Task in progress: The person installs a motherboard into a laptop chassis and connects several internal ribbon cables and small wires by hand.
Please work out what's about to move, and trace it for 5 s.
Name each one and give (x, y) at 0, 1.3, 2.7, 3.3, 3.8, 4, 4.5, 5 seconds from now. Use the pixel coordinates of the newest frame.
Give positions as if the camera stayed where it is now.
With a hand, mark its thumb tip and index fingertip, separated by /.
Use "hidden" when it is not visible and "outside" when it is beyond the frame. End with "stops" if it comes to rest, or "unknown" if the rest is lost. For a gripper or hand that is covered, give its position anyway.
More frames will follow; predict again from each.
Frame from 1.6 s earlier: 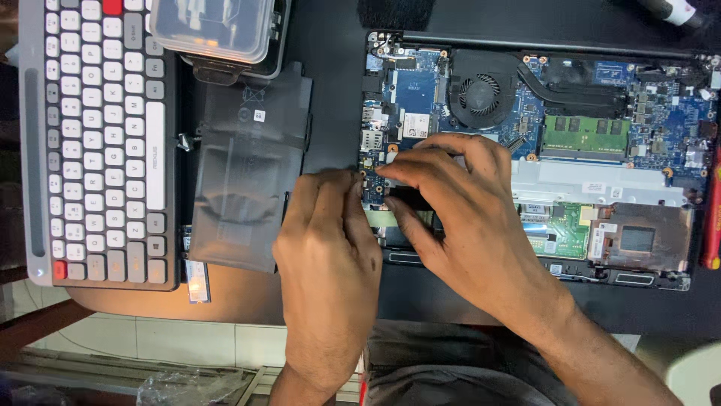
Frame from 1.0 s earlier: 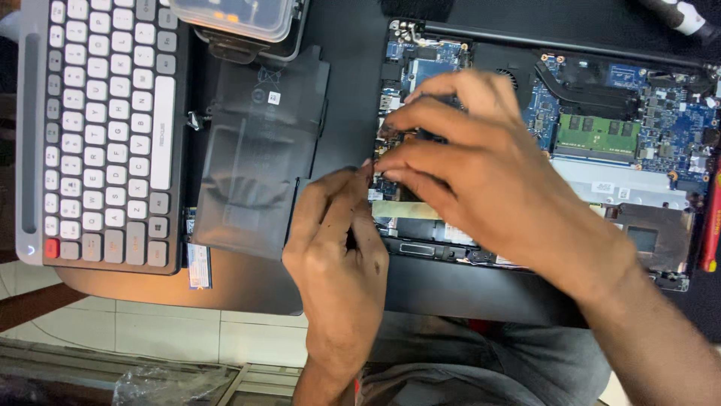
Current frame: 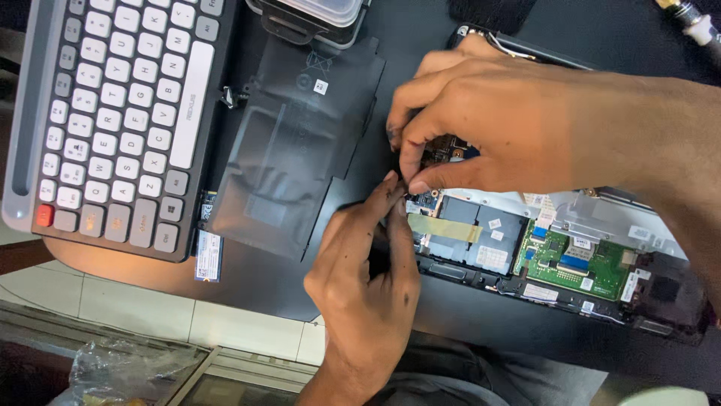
thin multicolored wire with small connector: (404, 193) (403, 189) (409, 184) (413, 184) (415, 184) (417, 185) (414, 187) (415, 194)
left hand: (400, 202)/(392, 182) (395, 201)/(394, 194) (399, 198)/(413, 193) (401, 195)/(412, 196) (409, 198)/(416, 194) (408, 200)/(415, 194) (393, 203)/(400, 198) (399, 216)/(406, 209)
right hand: (416, 191)/(421, 188) (411, 184)/(418, 190) (421, 179)/(418, 183) (424, 176)/(416, 180) (427, 175)/(409, 180) (427, 173)/(410, 179) (429, 167)/(422, 175) (463, 203)/(444, 187)

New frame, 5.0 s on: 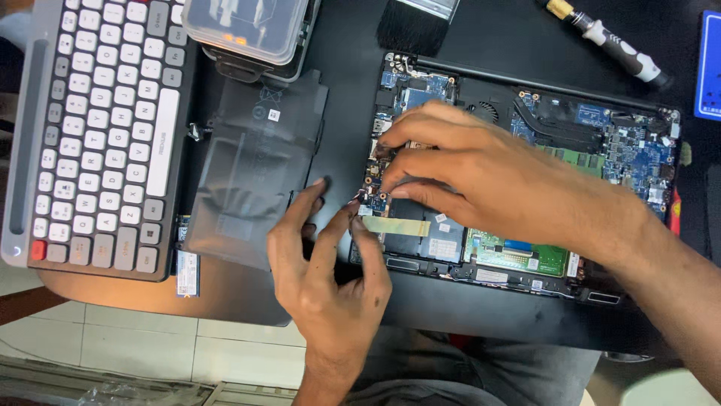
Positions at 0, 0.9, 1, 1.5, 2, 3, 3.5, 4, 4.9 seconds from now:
thin multicolored wire with small connector: (358, 197) (352, 205) (352, 205) (365, 204) (364, 210) (363, 214) (366, 212) (365, 216) (363, 223)
left hand: (348, 217)/(352, 210) (321, 221)/(335, 203) (319, 223)/(337, 206) (348, 240)/(364, 222) (365, 255)/(374, 228) (379, 251)/(357, 243) (377, 253)/(362, 243) (378, 253)/(362, 244) (360, 233)/(356, 276)
right hand: (399, 200)/(385, 189) (394, 203)/(376, 200) (394, 195)/(371, 191) (389, 199)/(370, 192) (407, 179)/(378, 198) (411, 211)/(370, 190) (402, 229)/(377, 218) (414, 246)/(370, 214) (410, 237)/(373, 210)

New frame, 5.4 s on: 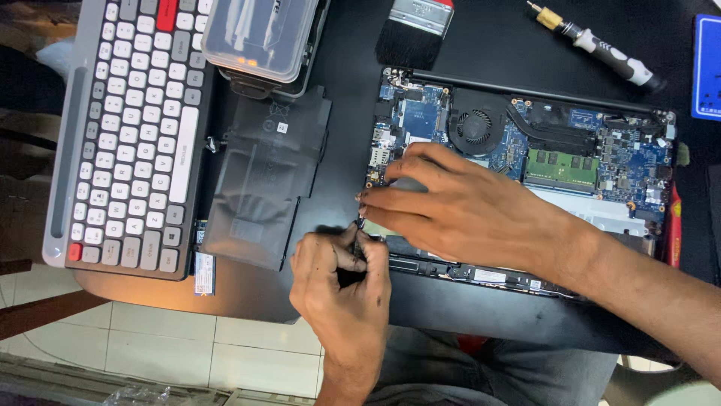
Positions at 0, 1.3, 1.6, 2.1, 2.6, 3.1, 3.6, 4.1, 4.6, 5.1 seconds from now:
left hand: (352, 234)/(354, 272) (366, 269)/(359, 245) (360, 269)/(344, 254) (358, 268)/(352, 251) (358, 263)/(354, 250) (330, 276)/(360, 249) (326, 277)/(358, 248) (323, 287)/(357, 247) (335, 271)/(344, 248) (319, 270)/(352, 241)
right hand: (395, 225)/(364, 209) (405, 232)/(371, 223) (413, 230)/(371, 223) (425, 230)/(368, 229) (425, 225)/(364, 224) (400, 241)/(362, 227) (406, 227)/(360, 234) (411, 242)/(363, 231) (415, 244)/(362, 233) (423, 259)/(368, 241)

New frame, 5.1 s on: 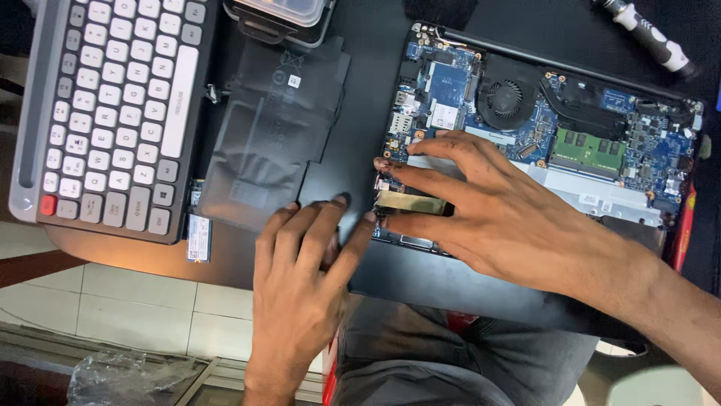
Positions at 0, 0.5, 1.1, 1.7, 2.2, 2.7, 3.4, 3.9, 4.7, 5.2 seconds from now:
left hand: (332, 245)/(369, 216) (332, 227)/(365, 213) (324, 238)/(362, 218) (342, 240)/(367, 218) (340, 233)/(374, 216) (350, 235)/(366, 218) (357, 243)/(372, 212) (336, 243)/(375, 220) (338, 240)/(380, 211) (343, 238)/(378, 217)
right hand: (439, 239)/(386, 217) (445, 228)/(382, 219) (431, 217)/(381, 218) (439, 216)/(392, 219) (438, 225)/(387, 213) (426, 221)/(384, 184) (433, 213)/(393, 195) (436, 221)/(389, 190) (439, 219)/(387, 190) (442, 233)/(387, 200)

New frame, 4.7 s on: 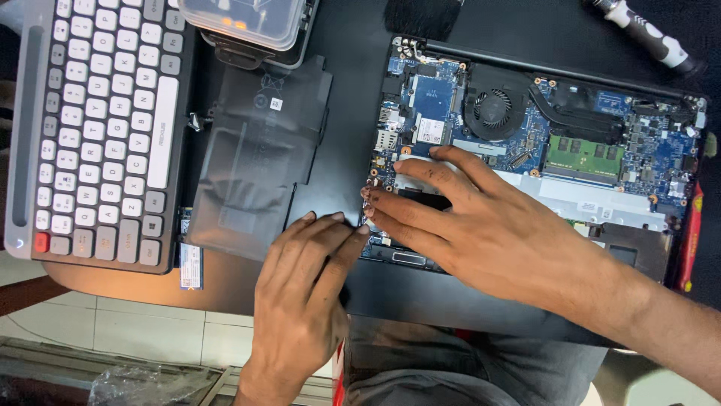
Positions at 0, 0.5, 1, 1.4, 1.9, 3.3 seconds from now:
left hand: (322, 267)/(365, 234) (327, 264)/(363, 240) (380, 256)/(362, 240) (354, 253)/(364, 245) (351, 261)/(366, 238) (358, 248)/(371, 222)
right hand: (428, 236)/(373, 210) (433, 250)/(373, 220) (395, 239)/(374, 224) (403, 207)/(369, 221) (405, 223)/(379, 218) (427, 224)/(379, 201)

